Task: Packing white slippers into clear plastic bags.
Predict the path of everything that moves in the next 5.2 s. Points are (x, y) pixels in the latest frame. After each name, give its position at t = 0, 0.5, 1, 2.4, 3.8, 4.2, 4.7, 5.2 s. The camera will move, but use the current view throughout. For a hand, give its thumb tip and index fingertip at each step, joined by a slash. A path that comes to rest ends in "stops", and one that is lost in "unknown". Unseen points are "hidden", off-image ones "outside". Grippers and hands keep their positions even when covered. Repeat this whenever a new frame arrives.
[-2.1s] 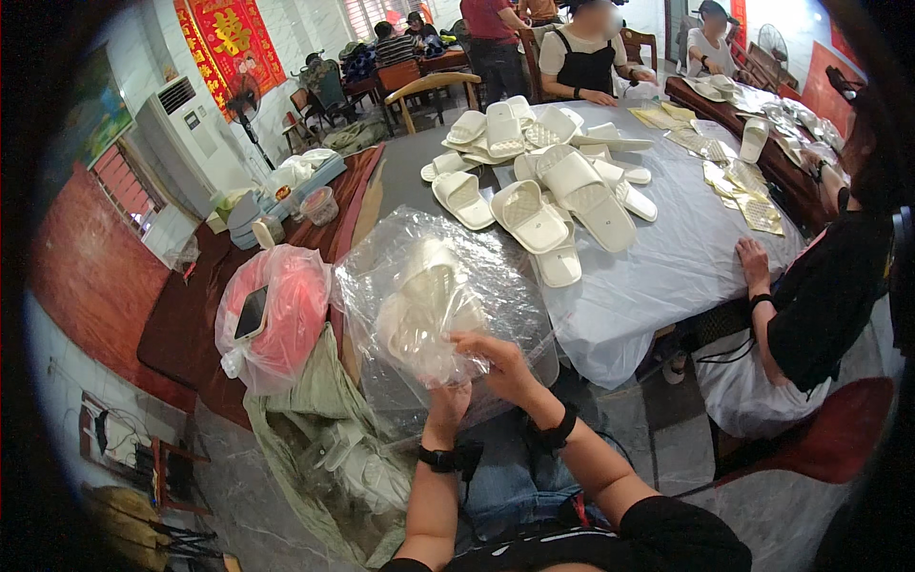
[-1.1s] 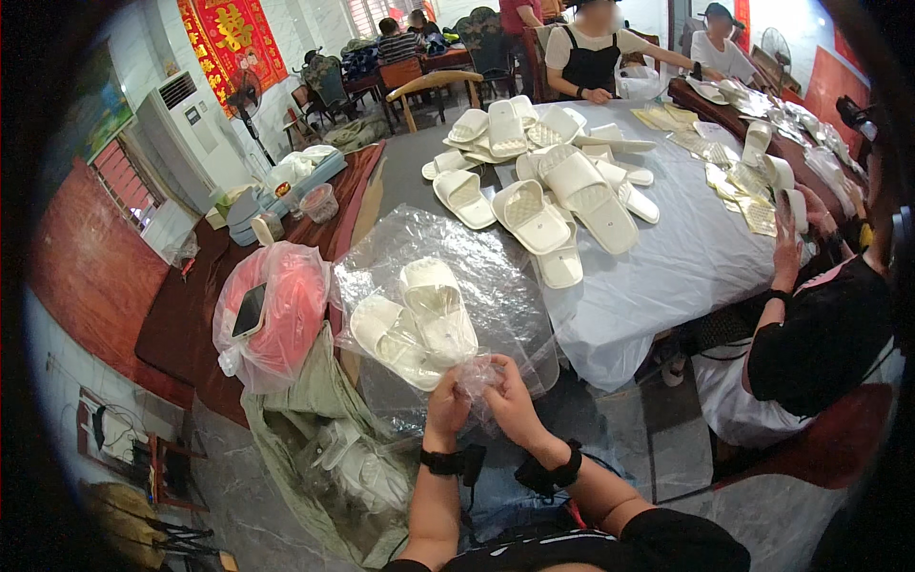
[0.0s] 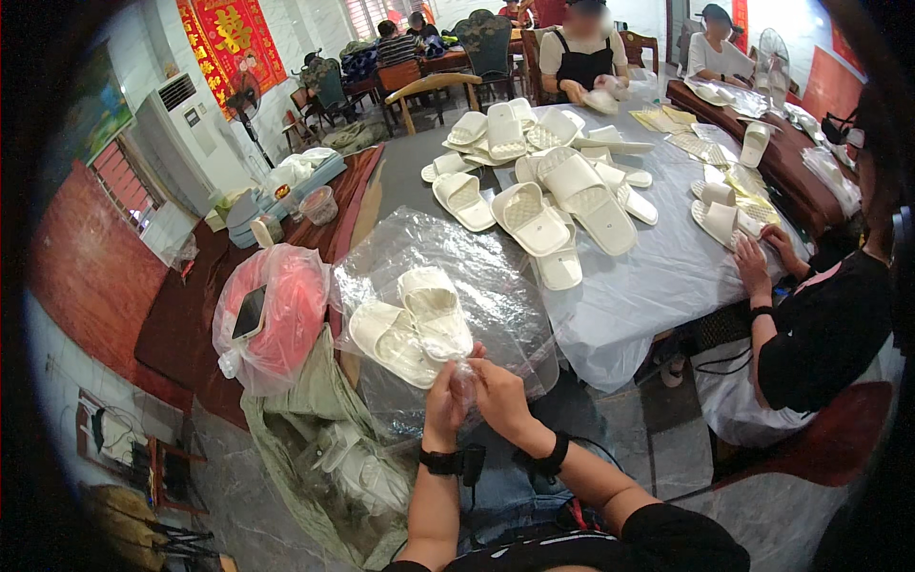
left hand: (452, 361)/(472, 348) (443, 364)/(465, 366) (446, 361)/(465, 358) (440, 357)/(451, 369) stops
right hand: (474, 378)/(472, 361) (477, 381)/(468, 372) (475, 402)/(445, 382) (482, 354)/(490, 332) (717, 562)/outside (683, 543)/outside (709, 551)/outside (473, 334)/(472, 309)

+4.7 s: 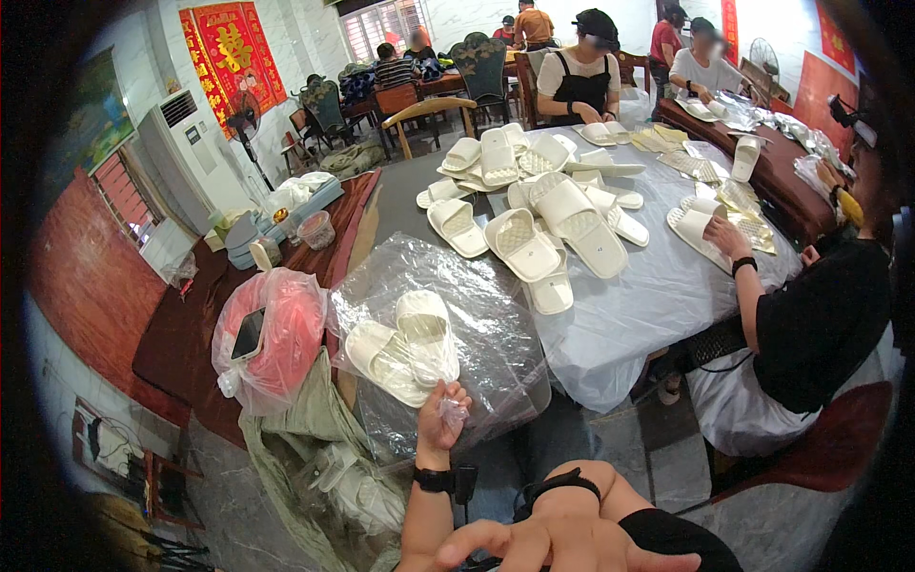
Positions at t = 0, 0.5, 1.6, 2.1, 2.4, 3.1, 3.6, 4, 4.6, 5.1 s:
bagged pair of white slippers: (406, 349) (405, 349) (282, 495) (338, 465) (352, 469) (355, 486) stops
pair of white slippers: (703, 226) (703, 226) (703, 226) (703, 226) (703, 226) (703, 226) (703, 226) (703, 226) (703, 226) (584, 274)
left hand: (436, 378)/(447, 390) (435, 378)/(448, 390) (330, 478)/(336, 474) (367, 479)/(366, 474) (387, 470)/(355, 463) (450, 401)/(437, 377) (471, 395)/(460, 371) (464, 388)/(454, 368) unknown
right hand: (690, 561)/outside (466, 357)/(465, 334) (463, 369)/(457, 350) (460, 369)/(455, 351) (470, 367)/(464, 349) (467, 366)/(465, 346) (468, 366)/(466, 345) (470, 366)/(468, 345) (565, 292)/(585, 272) (586, 286)/(605, 283)

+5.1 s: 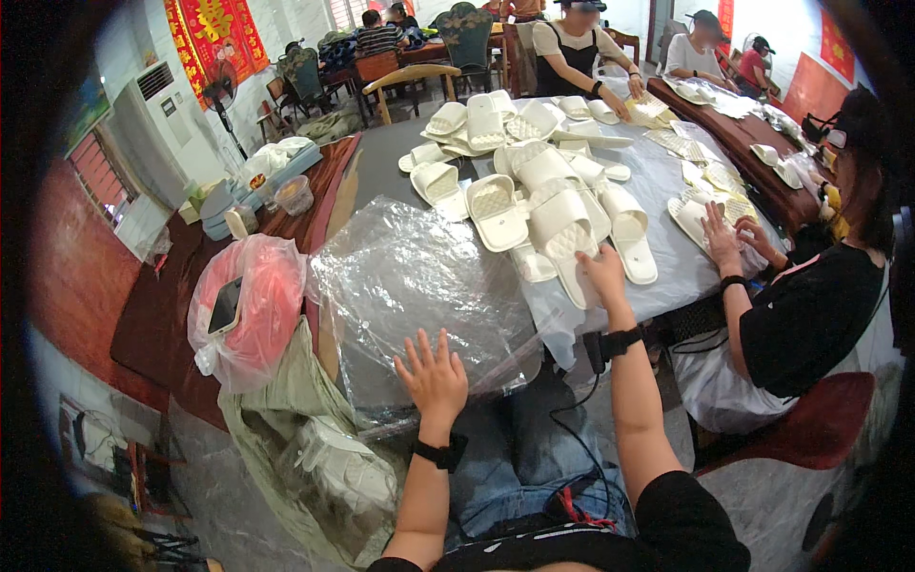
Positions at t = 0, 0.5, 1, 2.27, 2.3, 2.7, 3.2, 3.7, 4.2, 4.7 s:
pair of white slippers: (589, 237) (570, 189) (445, 320) (475, 303) (474, 304) (467, 324) (522, 404) (520, 420) (524, 390) (501, 362)
clear plastic bag: (423, 305) (423, 305) (423, 305) (423, 305) (423, 305) (423, 305) (423, 305) (424, 304) (433, 303) (445, 306)
right hand: (576, 255)/(594, 252) (582, 219)/(582, 211) (472, 328)/(475, 325) (473, 316)/(471, 301) (470, 313)/(468, 300) (469, 334)/(456, 313) (534, 443)/(512, 404) (536, 453)/(511, 419) (529, 418)/(510, 391) (496, 390)/(498, 377)

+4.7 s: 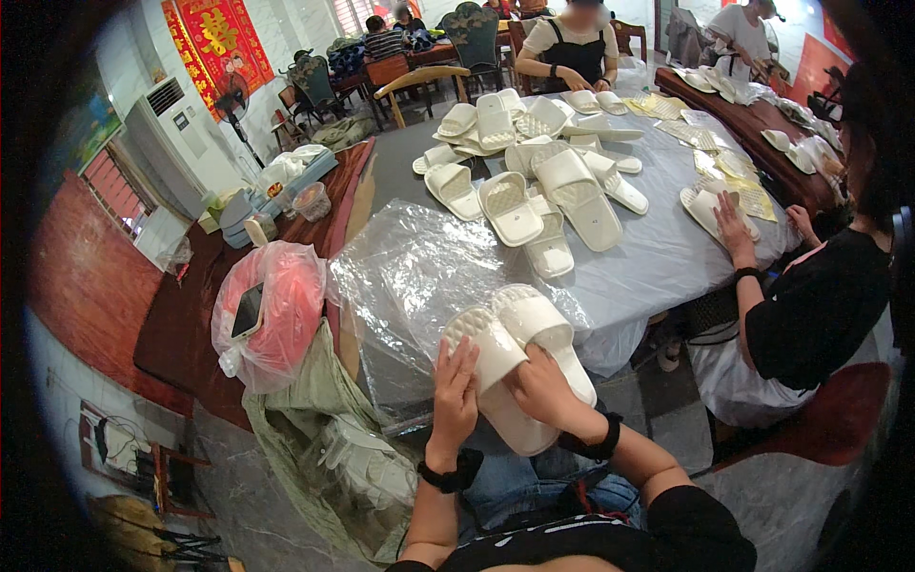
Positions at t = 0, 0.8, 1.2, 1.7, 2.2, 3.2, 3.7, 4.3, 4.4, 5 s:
pair of white slippers: (515, 357) (479, 302) (472, 304) (469, 293) (468, 294) (467, 281) (467, 281) (467, 293) stops
left hand: (473, 375)/(478, 346) (441, 373)/(436, 333) (439, 373)/(431, 339) (436, 381)/(437, 339) (429, 367)/(423, 342) (430, 376)/(420, 342) (416, 362)/(409, 341) (435, 364)/(429, 338) (443, 362)/(436, 335) (468, 358)/(473, 338)
right hand: (512, 386)/(514, 372) (457, 308)/(466, 290) (480, 372)/(471, 339) (464, 346)/(462, 331) (506, 354)/(493, 325) (465, 363)/(461, 339) (531, 333)/(537, 306) (538, 313)/(535, 294) (526, 319)/(519, 300) (497, 365)/(488, 337)

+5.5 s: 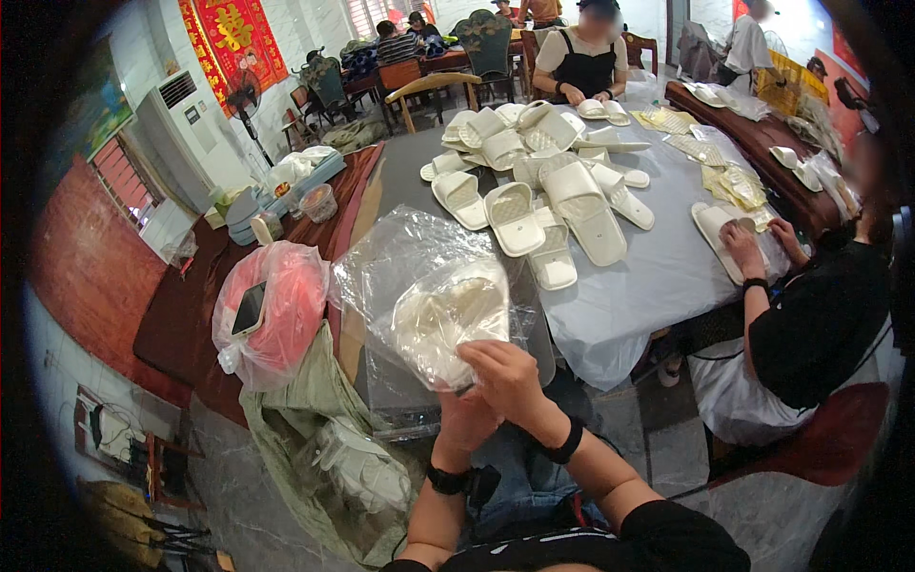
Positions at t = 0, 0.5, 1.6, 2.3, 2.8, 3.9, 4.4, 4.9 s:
pair of white slippers: (452, 322) (422, 341) (443, 333) (446, 331) (446, 328) (456, 332) stops
clear plastic bag: (450, 326) (429, 341) (447, 337) (451, 335) (449, 333) (459, 336) stops
left hand: (428, 374)/(509, 365) (462, 359)/(506, 350) (496, 377)/(519, 367) (489, 364)/(517, 360) (474, 367)/(492, 381) (504, 375)/(530, 367) (502, 378)/(527, 366) (501, 378)/(513, 375)
right hand: (475, 364)/(465, 348) (504, 385)/(499, 379) (502, 396)/(502, 380) (517, 377)/(499, 375) (526, 379)/(516, 378) (522, 372)/(523, 380) (531, 366)/(520, 368) (520, 403)/(524, 371)

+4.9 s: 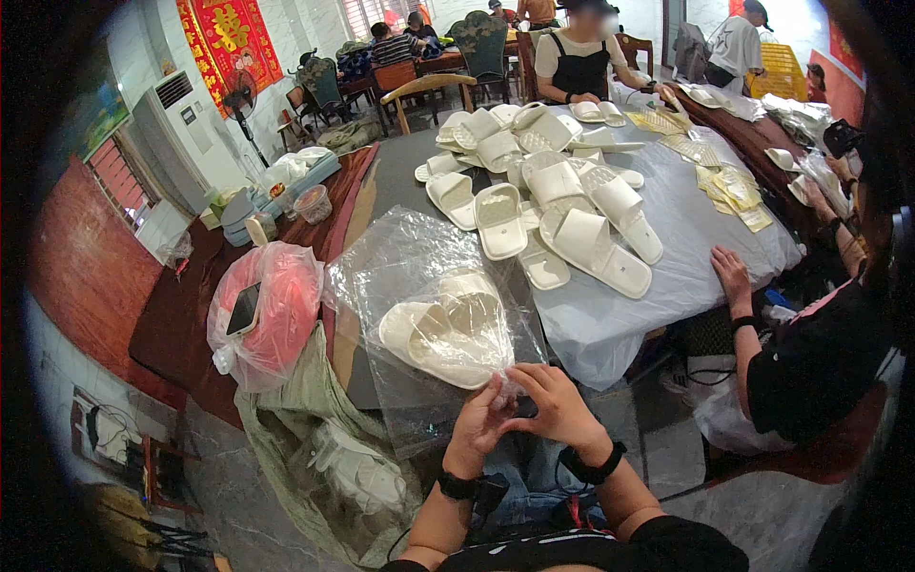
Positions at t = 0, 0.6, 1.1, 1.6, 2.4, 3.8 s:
pair of white slippers: (448, 330) (451, 332) (453, 333) (450, 334) (454, 332) (282, 460)
clear plastic bag: (452, 335) (454, 336) (456, 337) (453, 338) (457, 336) (284, 463)
left hand: (494, 379)/(506, 376) (493, 376)/(513, 377) (500, 382)/(512, 382) (497, 383)/(504, 381) (499, 381)/(517, 391) (398, 472)/(397, 462)
right hand: (513, 405)/(517, 372) (514, 397)/(516, 376) (514, 393)/(518, 378) (501, 410)/(500, 371) (518, 395)/(520, 382) (479, 375)/(476, 346)

